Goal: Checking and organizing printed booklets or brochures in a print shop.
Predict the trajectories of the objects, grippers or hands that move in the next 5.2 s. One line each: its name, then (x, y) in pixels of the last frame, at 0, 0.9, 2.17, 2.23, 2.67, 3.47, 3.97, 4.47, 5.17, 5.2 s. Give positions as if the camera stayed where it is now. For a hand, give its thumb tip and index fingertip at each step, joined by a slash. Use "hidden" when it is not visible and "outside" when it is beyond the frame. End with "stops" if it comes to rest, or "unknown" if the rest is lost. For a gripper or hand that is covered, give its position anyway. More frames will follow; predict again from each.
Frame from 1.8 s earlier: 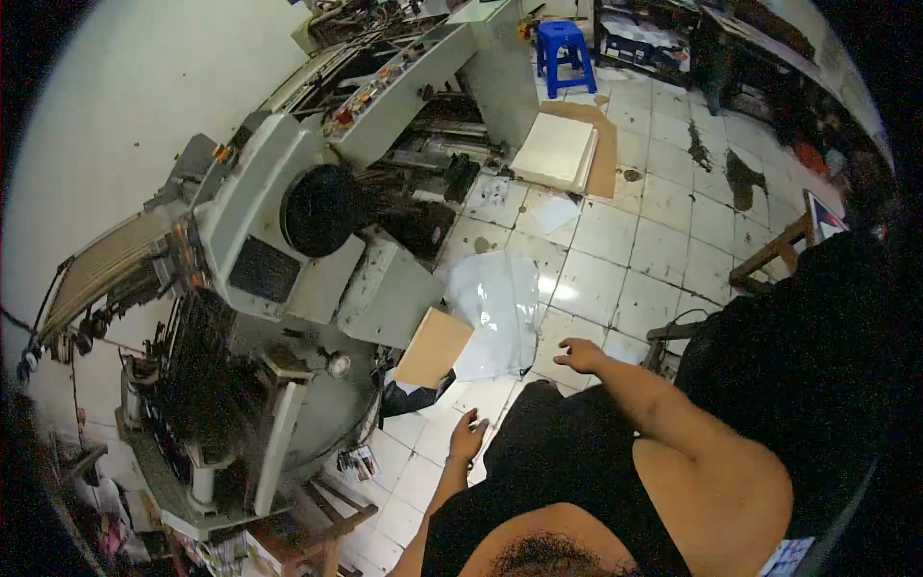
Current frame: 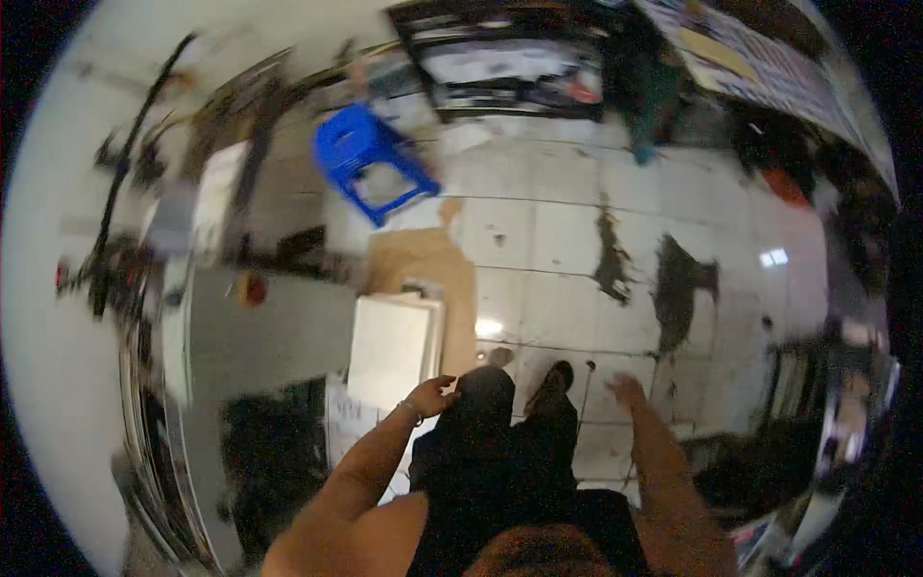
left hand: (460, 388)/(453, 372) (554, 245)/(560, 235) (815, 489)/(815, 508) (816, 488)/(815, 508) unknown
right hand: (619, 377)/(625, 375) (690, 453)/(711, 449) unknown

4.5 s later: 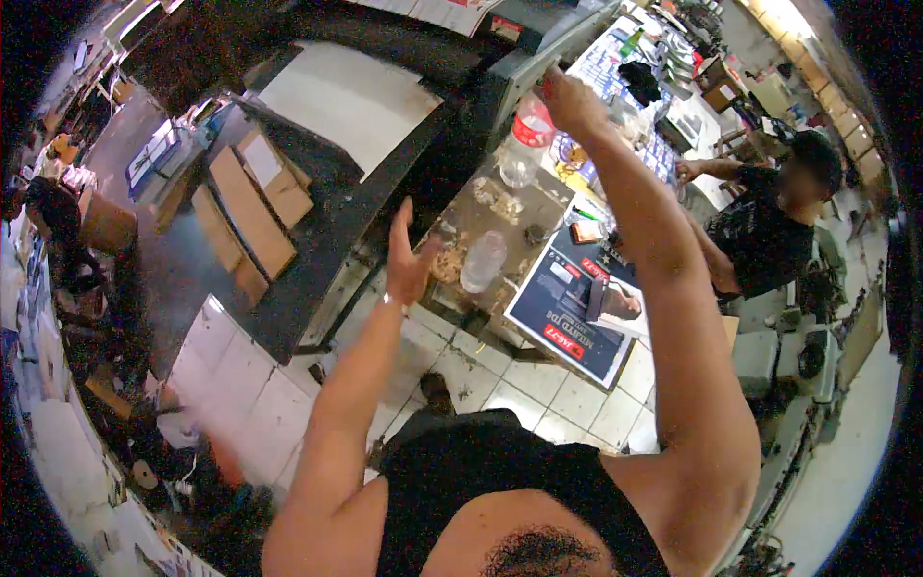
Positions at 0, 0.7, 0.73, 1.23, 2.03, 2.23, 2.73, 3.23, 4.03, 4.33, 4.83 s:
small clear plastic bottle: (483, 261) (483, 261) (483, 261) (483, 261) (477, 258) (476, 258) (469, 269) (470, 275) stops
large plastic bottle with red label: (529, 136) (410, 236) (404, 246) (373, 269) (376, 229) (375, 226) (363, 239) (356, 243) stops
red cap of the large bottle: (547, 88) (496, 206) (496, 217) hidden hidden hidden hidden hidden hidden hidden hidden
left hand: (453, 237)/(414, 195) (410, 270)/(404, 177) (402, 284)/(402, 189) (373, 315)/(379, 230) (374, 254)/(404, 195) (373, 249)/(406, 192) (365, 259)/(401, 207) (355, 265)/(404, 212) (350, 261)/(401, 215) (347, 264)/(404, 214) unknown
right hand: (539, 84)/(552, 74) (486, 198)/(471, 163) (493, 212)/(472, 180) (526, 238)/(535, 215) (464, 266)/(483, 226) (461, 267)/(481, 227) (458, 283)/(476, 242) (458, 293)/(477, 247) (457, 297)/(472, 255) stops

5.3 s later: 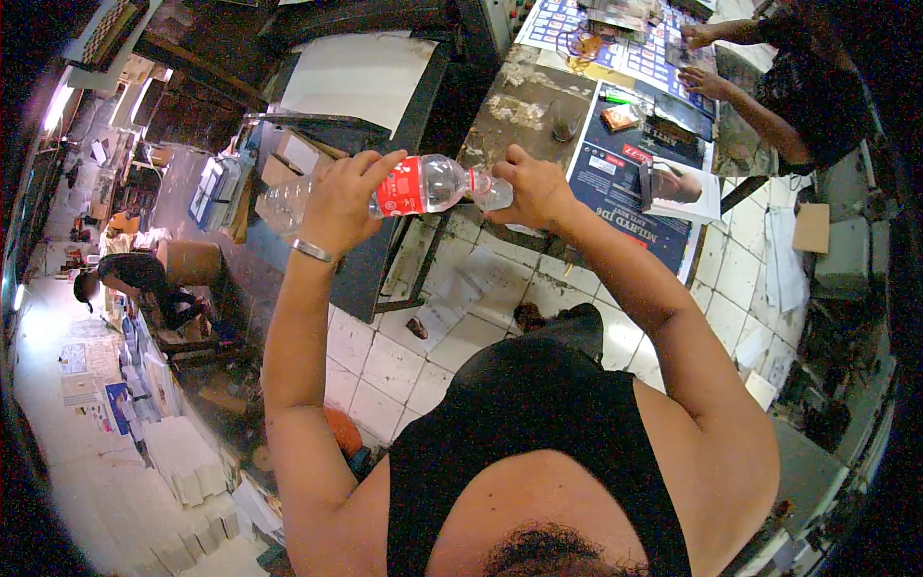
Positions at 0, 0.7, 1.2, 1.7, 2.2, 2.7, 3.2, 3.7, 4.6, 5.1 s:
small clear plastic bottle: (495, 195) (494, 193) (494, 191) (493, 189) (494, 185) (499, 181) (508, 179) (514, 173) (524, 175) (525, 176)
large plastic bottle with red label: (375, 190) (370, 187) (369, 181) (368, 178) (367, 166) (368, 152) (383, 123) (395, 107) (431, 147) (447, 168)
left hand: (371, 208)/(401, 148) (368, 202)/(403, 143) (370, 193)/(405, 140) (371, 190)/(408, 136) (371, 174)/(413, 124) (375, 154)/(420, 116) (413, 118)/(446, 95) (432, 107)/(467, 85) (421, 173)/(432, 107) (472, 192)/(433, 138)
right hand: (490, 212)/(498, 171) (488, 211)/(498, 171) (488, 209)/(499, 169) (491, 207)/(499, 167) (490, 203)/(502, 164) (491, 198)/(504, 158) (497, 186)/(511, 147) (502, 181)/(517, 141) (513, 185)/(530, 141) (529, 199)/(536, 140)

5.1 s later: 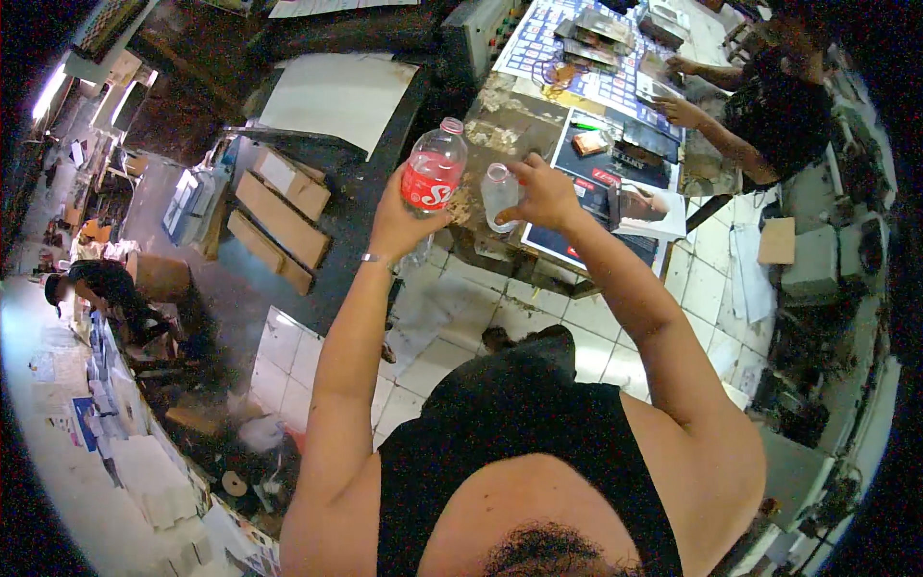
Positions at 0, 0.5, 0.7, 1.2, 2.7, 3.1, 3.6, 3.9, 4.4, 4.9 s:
small clear plastic bottle: (500, 198) (496, 200) (496, 200) (496, 200) (496, 200) (496, 200) (496, 200) (496, 200) (507, 199) (496, 275)
large plastic bottle with red label: (427, 188) (413, 187) (372, 197) (370, 282) (458, 75) (479, 38) (496, 30) stops
red cap of the small bottle: hidden hidden hidden hidden (620, 389) (620, 427) (620, 432) (621, 423) hidden hidden
red cap of the large bottle: hidden (548, 167) (569, 144) (406, 224) (414, 109) (444, 83) (487, 51) stops
left hand: (448, 213)/(412, 159) (447, 211)/(408, 162) (420, 223)/(379, 170) (416, 318)/(394, 243) (469, 85)/(483, 91) (475, 65)/(447, 69) (476, 70)/(473, 72) (446, 129)/(450, 106) (536, 217)/(503, 173) (534, 292)/(509, 203)
right hand: (503, 220)/(510, 163) (548, 183)/(548, 163) (562, 155)/(560, 137) (447, 242)/(421, 207) (621, 359)/(620, 363) (624, 396)/(624, 401) (624, 409)/(623, 411) (625, 399)/(620, 405) (621, 370)/(621, 370) (614, 376)/(612, 368)

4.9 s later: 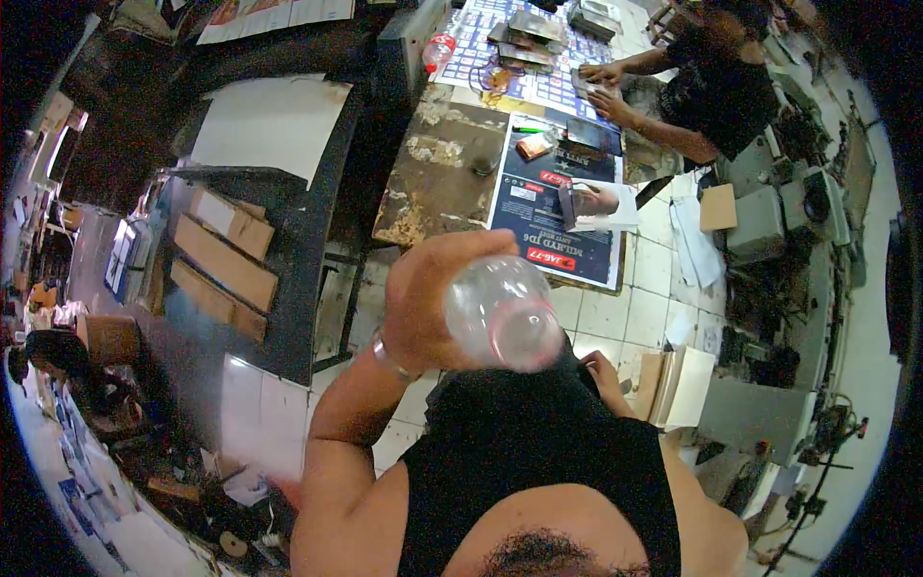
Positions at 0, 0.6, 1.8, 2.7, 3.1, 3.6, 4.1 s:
small clear plastic bottle: (498, 310) (527, 516) hidden hidden hidden hidden hidden
left hand: (525, 315)/(497, 233) (564, 390)/(584, 389) unknown
right hand: (587, 367)/(583, 360) (567, 361)/(561, 352) (533, 312)/(531, 304) (535, 306)/(532, 298) stops

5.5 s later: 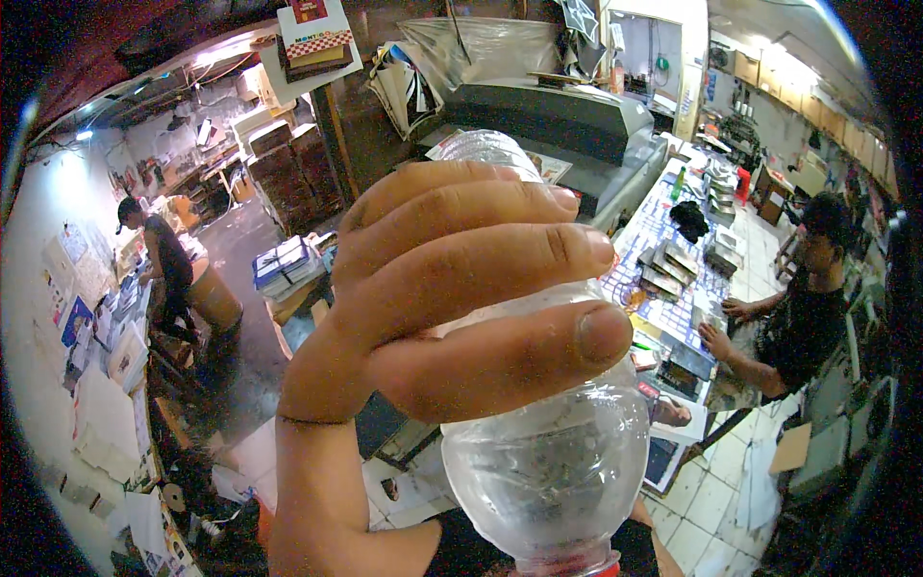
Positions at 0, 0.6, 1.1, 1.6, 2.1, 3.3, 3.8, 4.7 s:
small clear plastic bottle: (537, 392) (530, 380) (526, 361) (508, 344) (511, 330) (541, 463) (584, 478) (545, 351)
red cap of the small bottle: hidden hidden hidden hidden hidden (572, 457) (611, 473) (539, 316)
left hand: (582, 329)/(610, 315) (577, 322)/(598, 300) (573, 306)/(585, 278) (561, 287)/(555, 258) (556, 273)/(548, 243) (514, 491)/(548, 467) (574, 502)/(591, 472) (553, 384)/(558, 358)
right hand: (595, 496)/(595, 493) (595, 493)/(595, 488) (602, 482)/(603, 474) (608, 453)/(612, 439) (618, 408)/(622, 387) (584, 468)/(576, 448) (596, 476)/(620, 467) outside

